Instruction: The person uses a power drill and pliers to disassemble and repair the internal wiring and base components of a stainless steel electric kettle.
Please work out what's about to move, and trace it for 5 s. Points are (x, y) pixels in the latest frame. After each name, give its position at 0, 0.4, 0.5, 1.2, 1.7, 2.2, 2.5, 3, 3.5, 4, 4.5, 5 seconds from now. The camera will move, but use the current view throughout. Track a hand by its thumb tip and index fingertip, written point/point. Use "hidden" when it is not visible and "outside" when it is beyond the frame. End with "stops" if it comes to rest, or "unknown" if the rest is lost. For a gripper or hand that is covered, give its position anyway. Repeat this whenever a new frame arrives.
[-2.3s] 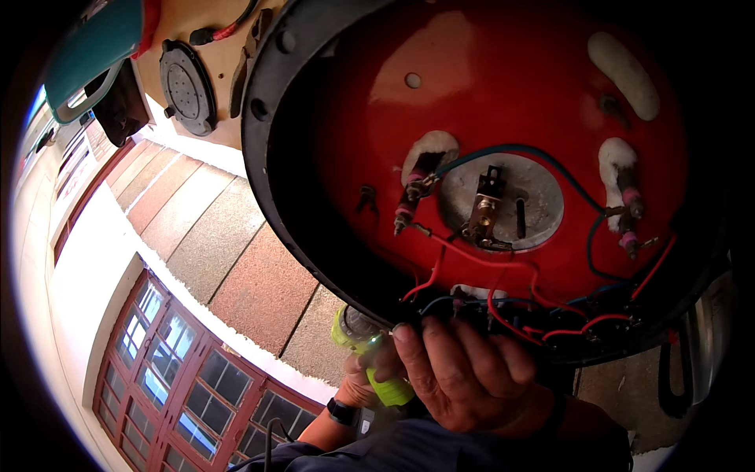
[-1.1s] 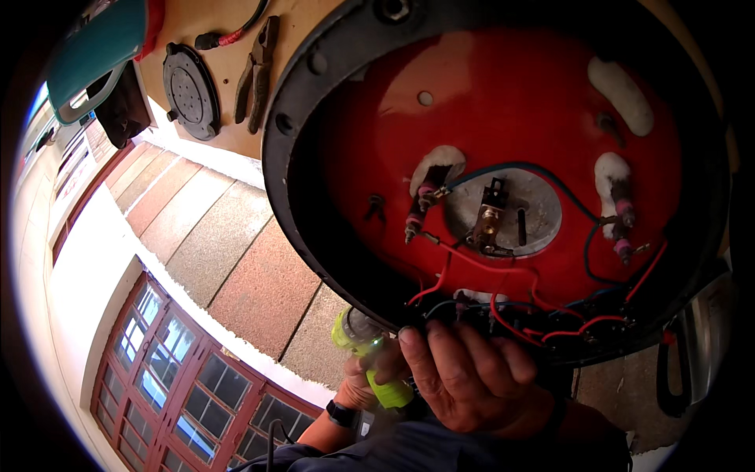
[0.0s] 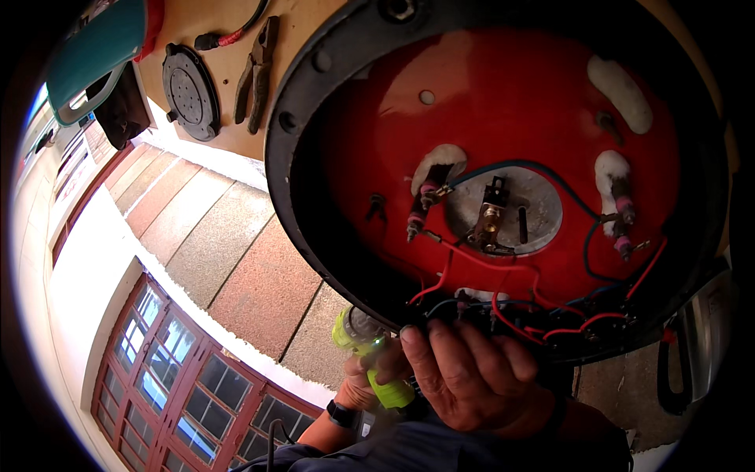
lime green cordless drill: (368, 348) (368, 347) (369, 347) (372, 337) (371, 337) (370, 334) (369, 334) (368, 335) (370, 333) (384, 322) (403, 313) (402, 312)
left hand: (367, 356)/(383, 361) (361, 356)/(381, 366) (362, 355)/(382, 363) (374, 356)/(393, 337) (372, 359)/(393, 348) (381, 354)/(393, 331) (372, 358)/(394, 333) (371, 355)/(395, 324) (375, 353)/(395, 339) (394, 354)/(411, 316) (407, 348)/(418, 305) (406, 346)/(422, 305)
right hand: (420, 388)/(429, 339) (421, 391)/(431, 339) (422, 392)/(432, 338) (425, 395)/(435, 333) (429, 395)/(441, 329) (433, 397)/(445, 326) (443, 401)/(456, 323) (454, 405)/(467, 319) (457, 402)/(464, 313) (447, 396)/(453, 312) (441, 378)/(452, 302) (410, 405)/(425, 335)

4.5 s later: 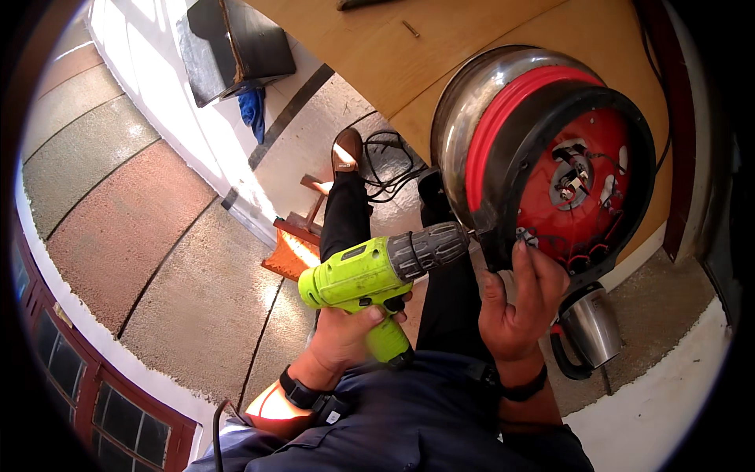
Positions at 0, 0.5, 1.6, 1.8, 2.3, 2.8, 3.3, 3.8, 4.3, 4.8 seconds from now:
lime green cordless drill: (372, 274) (373, 272) (365, 281) (361, 289) (362, 279) (364, 282) (381, 254) (390, 250) (401, 247) (382, 249)
left hand: (383, 312)/(384, 268) (386, 308)/(389, 269) (450, 251)/(428, 232) (446, 257)/(421, 228) (446, 256)/(426, 223) (440, 255)/(423, 214) (414, 286)/(419, 195) (400, 281)/(410, 235) (401, 274)/(419, 205) (414, 276)/(397, 226)
right hand: (513, 300)/(496, 243) (488, 336)/(471, 273) (382, 237)/(386, 211) (378, 238)/(383, 217) (379, 233)/(381, 216) (384, 234)/(383, 214) (403, 248)/(410, 211) (448, 249)/(404, 186) (436, 239)/(404, 225) (366, 325)/(374, 258)

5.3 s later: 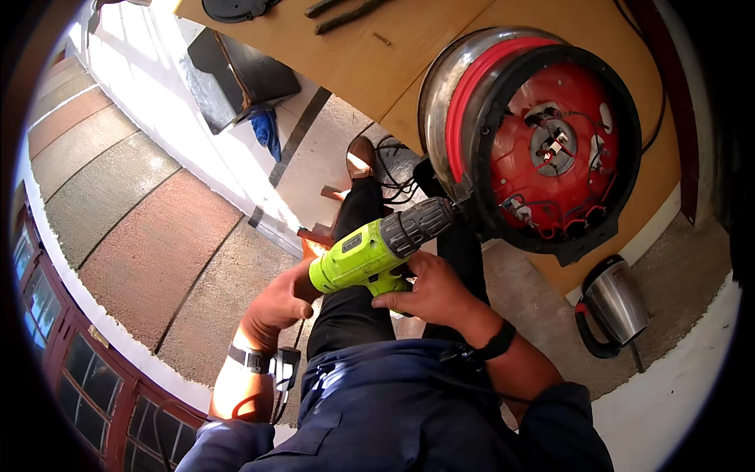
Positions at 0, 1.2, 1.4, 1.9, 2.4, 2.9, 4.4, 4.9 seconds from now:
lime green cordless drill: (373, 251) (388, 252) (387, 253) (385, 255) (384, 256) (381, 258) (306, 269) (256, 91)
left hand: (318, 316)/(348, 259) (402, 288)/(402, 252) (400, 292)/(407, 247) (399, 299)/(406, 252) (398, 301)/(404, 257) (396, 300)/(401, 260) (316, 307)/(324, 262) (273, 127)/(281, 89)
right hand: (375, 305)/(381, 266) (505, 221)/(510, 205) (510, 221)/(511, 204) (513, 222)/(514, 205) (506, 223)/(510, 208) (507, 219)/(509, 209) (510, 217)/(514, 204) (499, 219)/(504, 209)

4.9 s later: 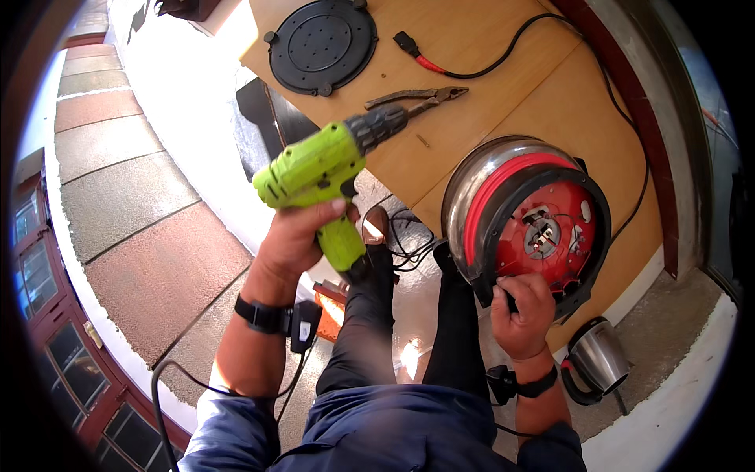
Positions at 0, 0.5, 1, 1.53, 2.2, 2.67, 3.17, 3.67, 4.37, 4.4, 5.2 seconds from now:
lime green cordless drill: (323, 168) (381, 15) outside outside (381, 8) stops
long thin screw: (423, 142) (423, 142) (423, 142) (423, 142) (423, 142) (423, 142) (423, 142) (423, 142) (420, 130) (420, 131) (462, 264)
left hand: (340, 204)/(343, 170) (385, 26)/(385, 25) outside/(356, 5) (361, 1)/(347, 8) (349, 5)/outside (375, 173)/(373, 161) (392, 207)/(390, 201) (426, 155)/(414, 147) (425, 137)/(414, 133) (426, 137)/(414, 132) (458, 273)/(456, 267)
right hand: (498, 290)/(502, 283) (493, 302)/(503, 294) (486, 324)/(496, 314) (493, 336)/(497, 328) (492, 341)/(500, 329) (476, 365)/(488, 349) (489, 349)/(502, 334) (504, 340)/(513, 327) (515, 332)/(519, 322) (515, 332)/(519, 322) (522, 324)/(530, 311)

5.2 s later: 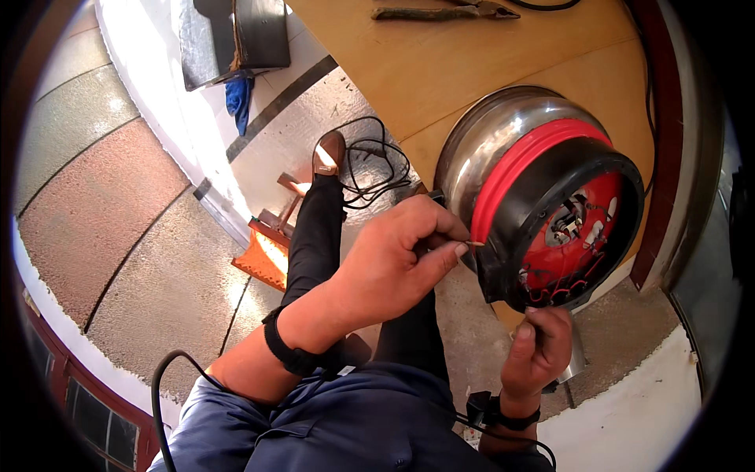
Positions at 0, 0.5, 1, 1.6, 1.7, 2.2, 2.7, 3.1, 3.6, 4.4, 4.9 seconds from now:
long thin screw: (473, 243) (477, 267) (488, 263) (492, 260) (489, 261) (480, 258) (478, 264) hidden hidden hidden hidden
left hand: (457, 249)/(455, 239) (463, 277)/(467, 269) (480, 269)/(482, 264) (491, 266)/(481, 259) (487, 265)/(481, 259) (475, 262)/(470, 261) (451, 259)/(466, 241) (403, 252)/(436, 240) (391, 252)/(426, 246) (388, 251)/(412, 252) (370, 248)/(394, 251)
right hand: (520, 324)/(530, 309) (501, 298)/(538, 264) (519, 284)/(550, 252) (511, 280)/(530, 264) (507, 280)/(523, 269) (499, 283)/(511, 260) (533, 299)/(539, 272) (565, 331)/(577, 315) (564, 325)/(573, 309) (560, 328)/(570, 312) (559, 329)/(571, 313)

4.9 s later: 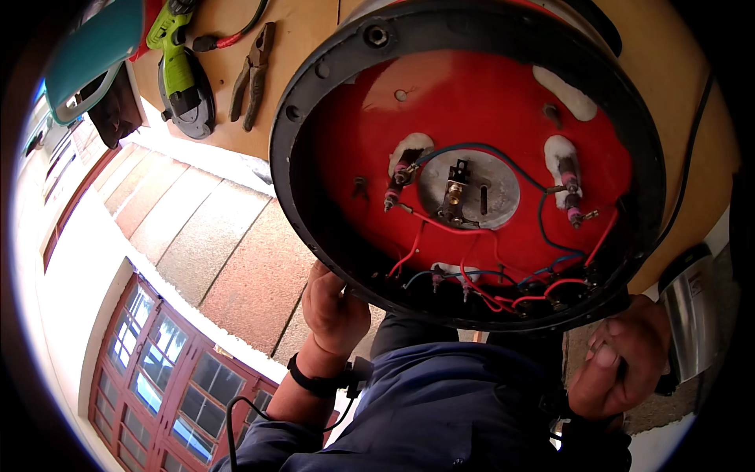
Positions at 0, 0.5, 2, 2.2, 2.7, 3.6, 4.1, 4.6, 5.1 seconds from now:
small metal nut: (221, 81) (221, 81) (221, 81) (221, 81) (221, 81) (237, 65) (270, 151) (373, 342) (404, 321)
left hand: (351, 271)/(353, 273) (350, 271)/(356, 272) (387, 284)/(391, 270) (390, 281)/(384, 265) (400, 273)/(391, 262) (243, 71)/(245, 72) (224, 137)/(231, 135) (377, 328)/(382, 328) (387, 347)/(416, 308)
right hand: (594, 348)/(602, 328) (605, 350)/(609, 319) (448, 329)/(417, 294) (437, 306)/(407, 271) (318, 139)/(277, 105) (312, 201)/(269, 172) (424, 300)/(407, 278) (394, 344)/(386, 330) (429, 319)/(423, 311)

